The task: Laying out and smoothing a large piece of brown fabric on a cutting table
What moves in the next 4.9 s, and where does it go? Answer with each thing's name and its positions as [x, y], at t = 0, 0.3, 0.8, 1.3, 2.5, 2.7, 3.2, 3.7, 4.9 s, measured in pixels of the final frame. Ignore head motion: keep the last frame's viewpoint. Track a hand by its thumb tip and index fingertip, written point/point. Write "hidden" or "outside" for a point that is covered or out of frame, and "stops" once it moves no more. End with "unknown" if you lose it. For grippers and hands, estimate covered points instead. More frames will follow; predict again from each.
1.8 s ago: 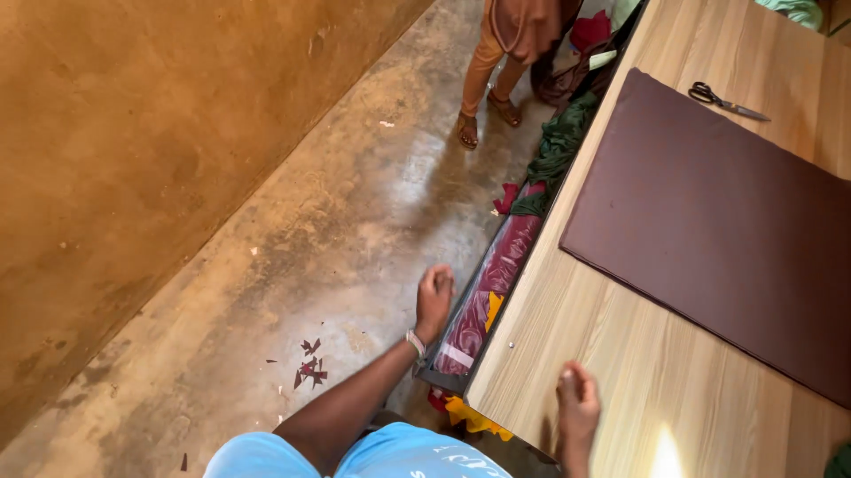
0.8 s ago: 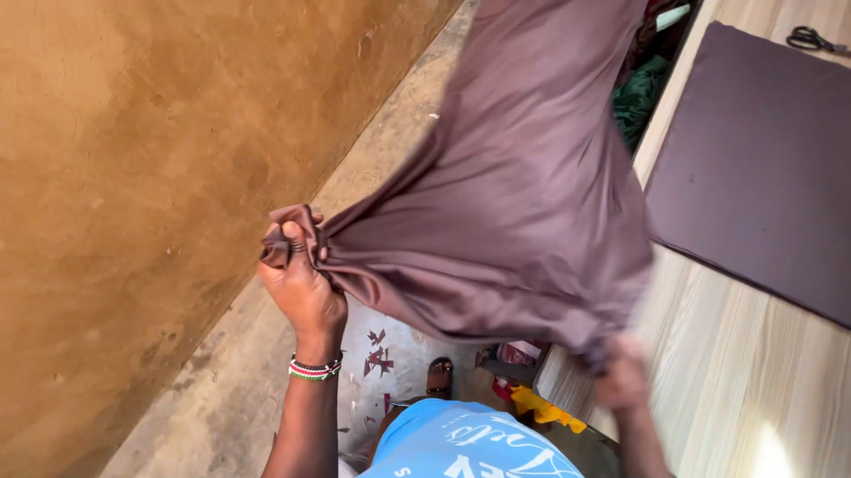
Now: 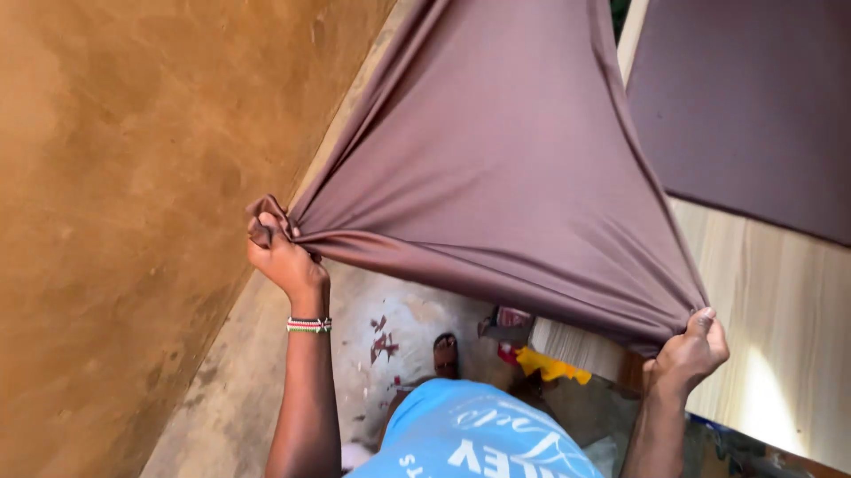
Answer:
large brown fabric: [499, 173] [518, 162] [538, 128] [545, 130] [531, 114] [532, 98] [516, 105] [517, 105] [511, 149]
left hand: [265, 210]/[271, 209] [354, 214]/[363, 224] [530, 251]/[503, 268] [537, 260]/[517, 276] [503, 237]/[495, 222] [510, 222]/[514, 208] [522, 198]/[522, 201] [517, 214]/[523, 216] [509, 234]/[514, 231]
right hand: [711, 311]/[694, 334] [628, 301]/[609, 300] [531, 285]/[517, 262] [537, 303]/[526, 313] [555, 246]/[554, 252] [566, 220]/[563, 219] [535, 219]/[538, 217] [531, 231]/[532, 226] [504, 256]/[507, 258]

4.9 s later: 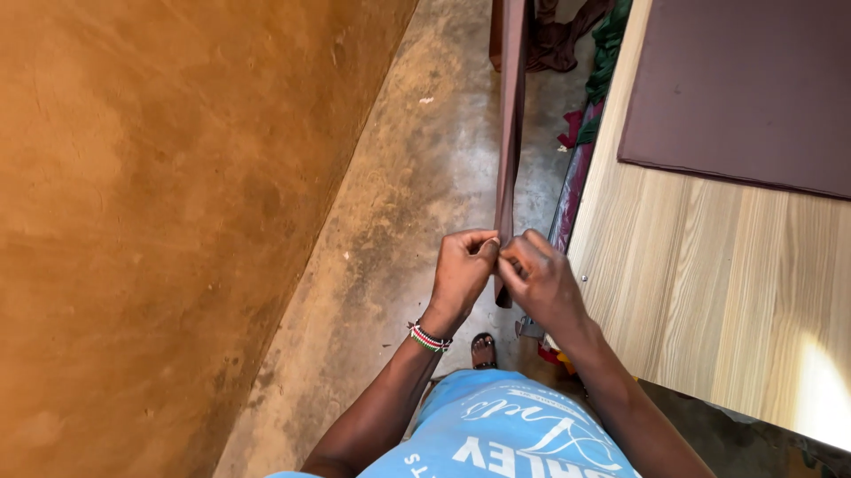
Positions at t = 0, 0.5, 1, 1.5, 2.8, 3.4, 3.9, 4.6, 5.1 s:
large brown fabric: [511, 146] [512, 149] [281, 60] [336, 60] outside outside outside outside outside
left hand: [504, 234]/[511, 230] [470, 205]/[476, 212] unknown
right hand: [499, 257]/[502, 258] [518, 224]/[511, 221] [467, 233]/[456, 228] [533, 273]/[528, 266] outside outside outside outside unknown

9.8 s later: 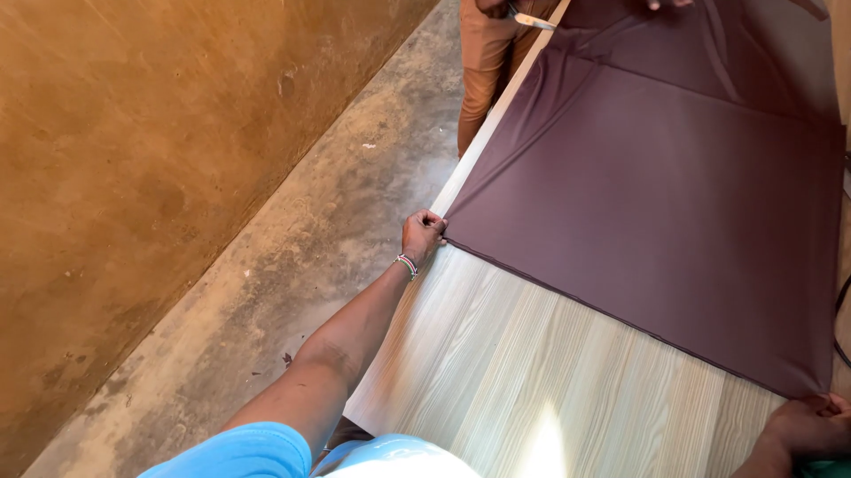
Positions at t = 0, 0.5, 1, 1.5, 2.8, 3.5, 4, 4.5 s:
large brown fabric: [665, 206] [662, 207] [662, 202] [651, 202] [658, 215] [658, 217] [590, 201] [612, 191]

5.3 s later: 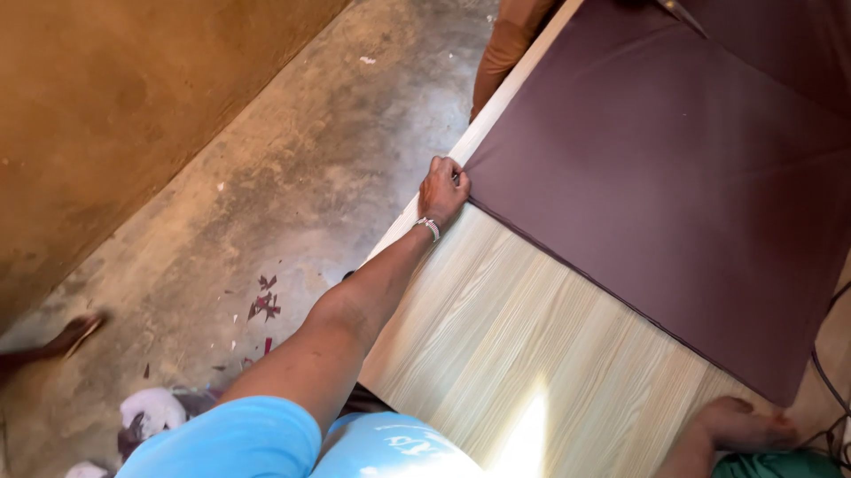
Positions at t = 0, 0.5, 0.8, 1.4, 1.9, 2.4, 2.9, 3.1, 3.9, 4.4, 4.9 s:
left hand: [463, 177]/[460, 177] [466, 173]/[462, 158] [460, 182]/[465, 179] [464, 189]/[470, 186] [467, 190]/[472, 185] [465, 192]/[470, 186] [465, 191]/[468, 186] [464, 191]/[468, 184] [464, 191]/[468, 184] [467, 248]/[473, 237] [433, 278]/[451, 265]
right hand: [782, 415]/[798, 407] [629, 357]/[644, 355] [626, 353]/[646, 349] [642, 364]/[664, 363] [721, 362]/[751, 369] [714, 362]/[739, 368] [713, 362]/[736, 367] [715, 363]/[736, 366] [720, 364]/[735, 352] [728, 370]/[743, 358] [730, 382]/[740, 367]

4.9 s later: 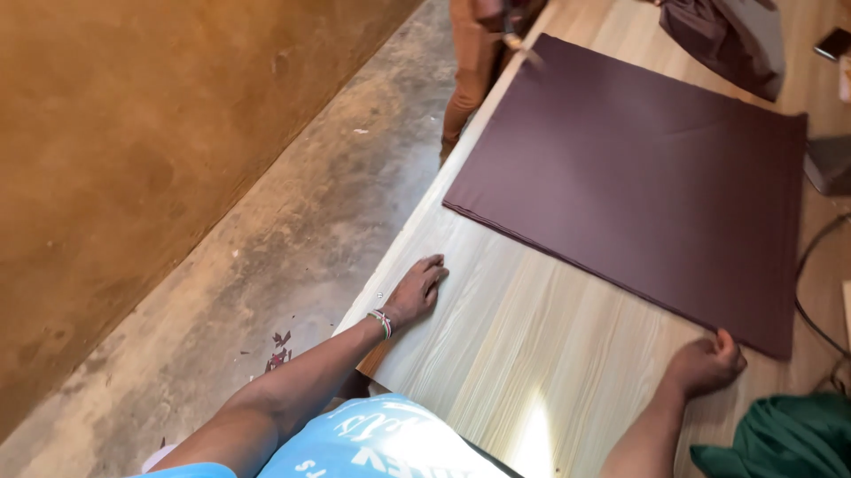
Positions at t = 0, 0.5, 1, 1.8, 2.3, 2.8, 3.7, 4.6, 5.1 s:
large brown fabric: [725, 40] [725, 40] [725, 40] [725, 40] [725, 40] [483, 188] [379, 257] [344, 219] [405, 188]
left hand: [433, 287]/[448, 274] [430, 312]/[439, 298] [417, 306]/[435, 303] [319, 299]/[337, 292] [319, 284]/[329, 284] [314, 178]/[289, 144] outside [70, 228]/[84, 214] [301, 220]/[299, 196]
right hand: [719, 348]/[724, 332] [634, 370]/[643, 358] [412, 338]/[430, 328] [367, 331]/[397, 317] [334, 336]/[337, 297] [388, 178]/[372, 167] [284, 284]/[310, 265] [280, 353]/[289, 343] [265, 339]/[278, 357]

